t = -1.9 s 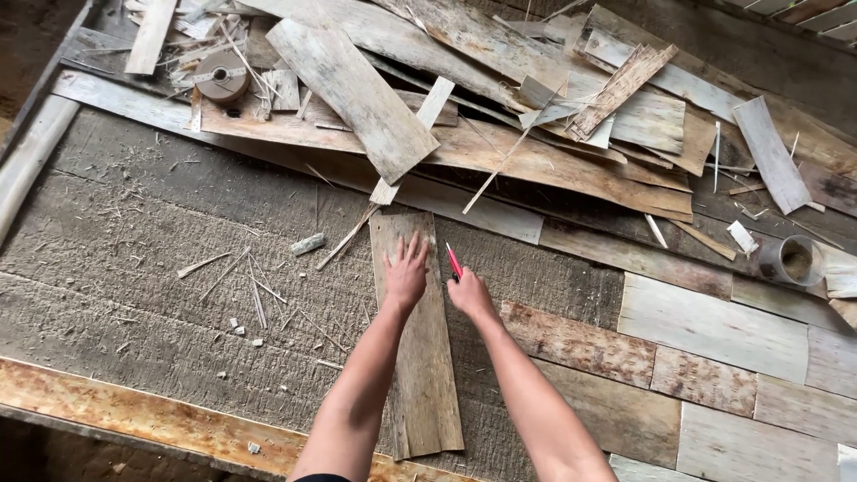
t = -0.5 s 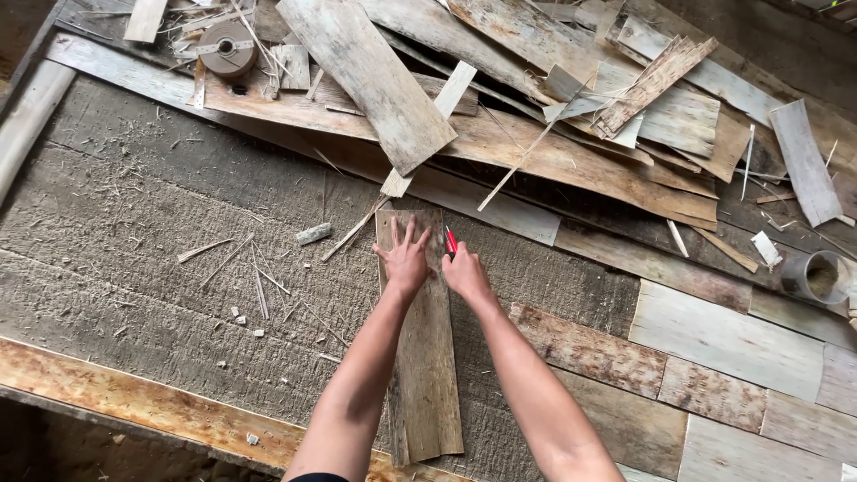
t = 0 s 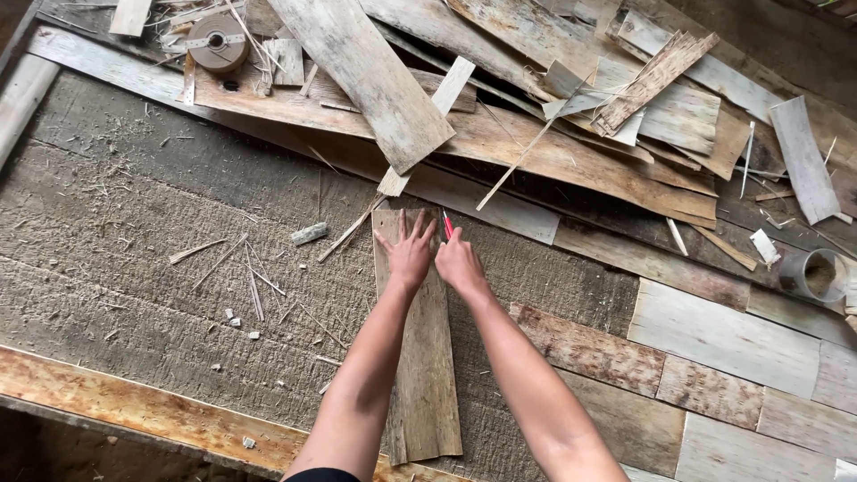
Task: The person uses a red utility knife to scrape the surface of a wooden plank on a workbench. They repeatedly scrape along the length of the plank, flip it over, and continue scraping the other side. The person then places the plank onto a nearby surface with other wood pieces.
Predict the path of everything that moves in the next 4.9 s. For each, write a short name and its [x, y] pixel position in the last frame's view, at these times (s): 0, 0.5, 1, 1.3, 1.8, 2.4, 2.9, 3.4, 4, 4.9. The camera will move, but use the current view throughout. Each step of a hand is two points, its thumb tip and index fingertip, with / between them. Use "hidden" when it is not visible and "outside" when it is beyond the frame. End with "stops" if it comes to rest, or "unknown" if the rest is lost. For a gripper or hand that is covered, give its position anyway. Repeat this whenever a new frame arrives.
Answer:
red utility knife: [449, 230] [446, 228] [448, 223] [445, 225] [446, 225] [447, 227] [452, 228] [451, 245] [449, 245] [449, 268]
right hand: [439, 252]/[454, 236] [434, 246]/[450, 233] [435, 245]/[454, 231] [434, 245]/[452, 232] [435, 245]/[452, 233] [433, 249]/[450, 236] [445, 238]/[452, 233] [444, 229]/[447, 227] [441, 227]/[439, 234] [444, 248]/[442, 261]

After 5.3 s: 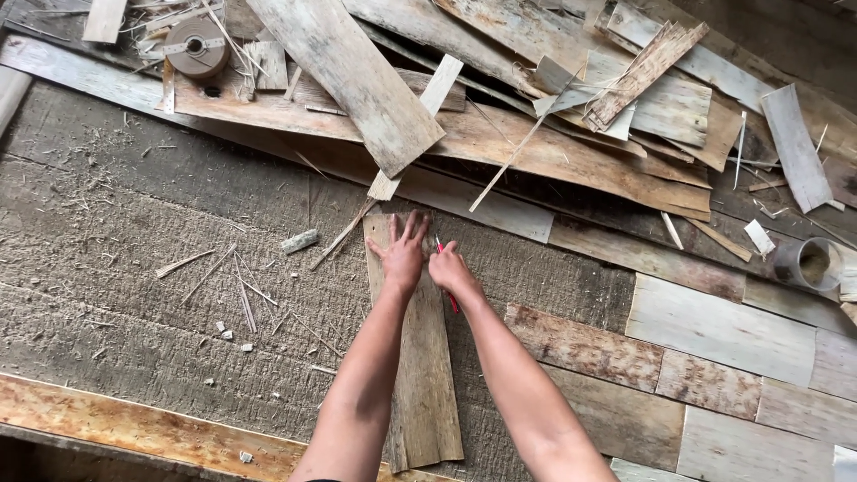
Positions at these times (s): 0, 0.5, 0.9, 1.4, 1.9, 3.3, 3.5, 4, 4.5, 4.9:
red utility knife: [446, 273] [444, 267] [440, 272] hidden hidden [441, 283] [443, 289] [443, 291] [444, 305] [444, 308]
left hand: [413, 254]/[429, 222] [419, 261]/[426, 223] [420, 261]/[426, 223] [420, 259]/[427, 222] [414, 258]/[427, 223] [419, 293]/[428, 257] [421, 297]/[426, 259] [425, 310]/[430, 279] [424, 318]/[430, 281] [423, 331]/[432, 300]
right hand: [432, 261]/[447, 254] [425, 266]/[450, 251] [425, 275]/[441, 261] [424, 273]/[430, 243] [429, 285]/[432, 254] [432, 303]/[445, 288] [433, 307]/[446, 292] [433, 310]/[446, 295] [436, 329]/[449, 312] [434, 332]/[447, 315]

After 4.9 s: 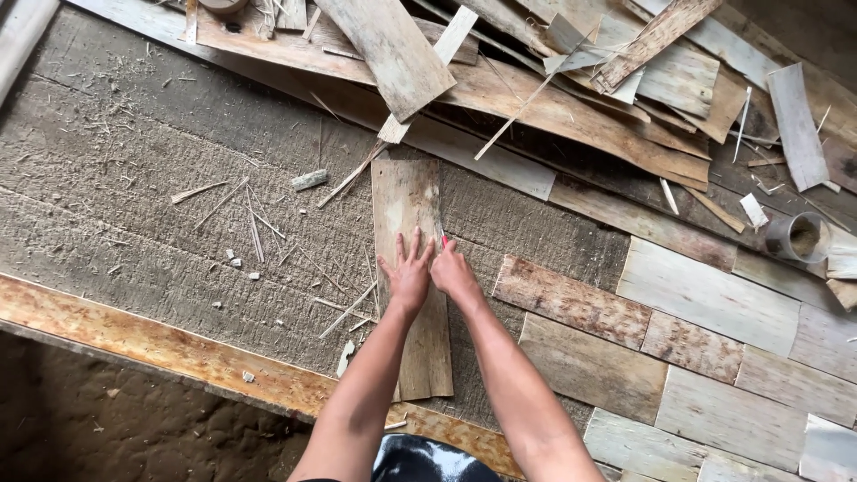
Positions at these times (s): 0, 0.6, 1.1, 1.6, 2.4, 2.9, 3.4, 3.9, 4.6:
red utility knife: [445, 245] [445, 265] [447, 267] [448, 289] [449, 306] [452, 327] [454, 325] [456, 352] [461, 338]
left hand: [423, 272]/[433, 244] [428, 278]/[432, 242] [430, 301]/[434, 264] [424, 294]/[434, 264] [427, 318]/[436, 286] [432, 325]/[435, 291] [430, 346]/[437, 307] [432, 346]/[436, 307] [433, 351]/[435, 316]
right hand: [434, 265]/[447, 254] [436, 287]/[448, 273] [438, 291]/[452, 273] [438, 314]/[453, 293] [439, 329]/[450, 312] [442, 352]/[456, 332] [446, 343]/[459, 326] [448, 377]/[462, 354] [453, 355]/[456, 348]

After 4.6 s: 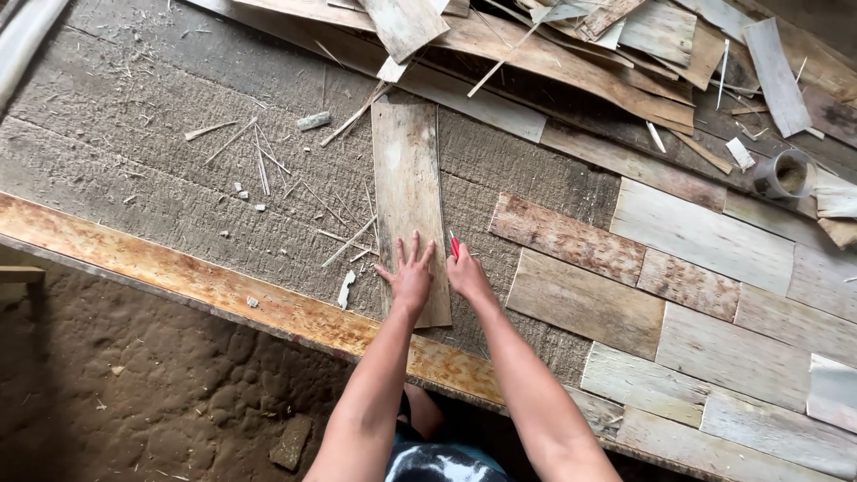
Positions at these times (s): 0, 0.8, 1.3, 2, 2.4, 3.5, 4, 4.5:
red utility knife: [455, 249] [452, 237] [444, 237] [447, 265] [455, 256] [447, 262] [447, 266] [449, 275]
right hand: [448, 263]/[451, 262] [442, 253]/[448, 251] [434, 252]/[447, 245] [436, 284]/[447, 274] [449, 268]/[454, 265] [436, 282]/[451, 266] [439, 283]/[452, 272] [440, 294]/[453, 280]

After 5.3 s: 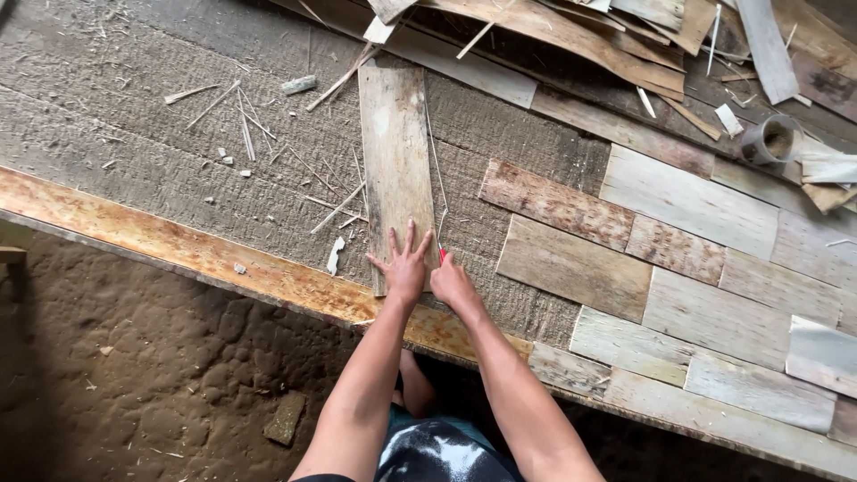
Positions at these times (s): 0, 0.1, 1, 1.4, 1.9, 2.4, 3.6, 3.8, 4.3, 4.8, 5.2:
red utility knife: [443, 256] [443, 258] [448, 235] [442, 239] [442, 261] [451, 291] [442, 258] [442, 263] [445, 267] [446, 278] [446, 286]
left hand: [418, 267]/[430, 236] [419, 265]/[431, 233] [425, 269]/[433, 239] [424, 265]/[432, 238] [423, 269]/[430, 238] [424, 268]/[431, 237] [424, 268]/[431, 237] [425, 268]/[431, 237] [426, 278]/[432, 247] [427, 285]/[432, 252] [426, 287]/[433, 256]
right hand: [435, 274]/[448, 260] [435, 275]/[448, 260] [447, 246]/[446, 261] [434, 255]/[444, 256] [432, 276]/[444, 276] [440, 289]/[443, 298] [430, 274]/[439, 277] [431, 275]/[442, 276] [434, 280]/[442, 283] [438, 292]/[444, 295] [442, 297]/[448, 298]

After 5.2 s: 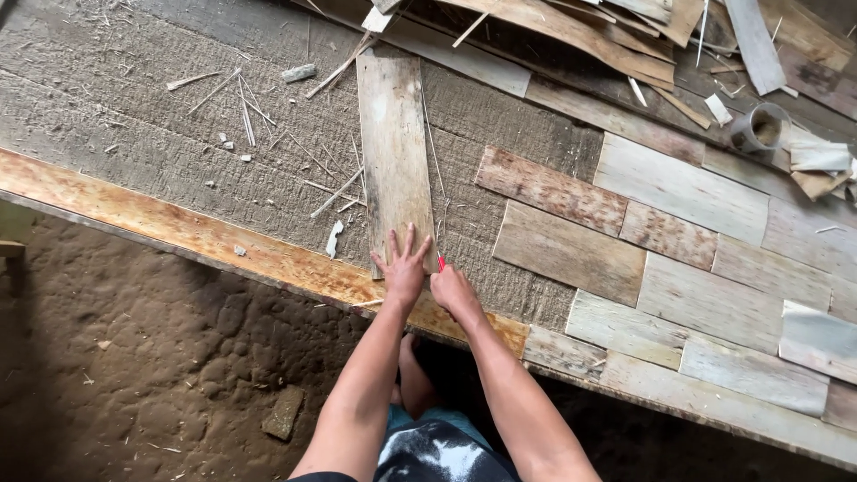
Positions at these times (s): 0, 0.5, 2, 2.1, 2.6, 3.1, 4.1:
red utility knife: [442, 266] [450, 288] [442, 235] [440, 231] [439, 217] [436, 227] [441, 259]
right hand: [438, 276]/[444, 279] [447, 297]/[451, 305] [432, 251]/[441, 252] [431, 248]/[440, 251] [432, 231]/[439, 237] [426, 239]/[435, 248] [434, 273]/[439, 277]

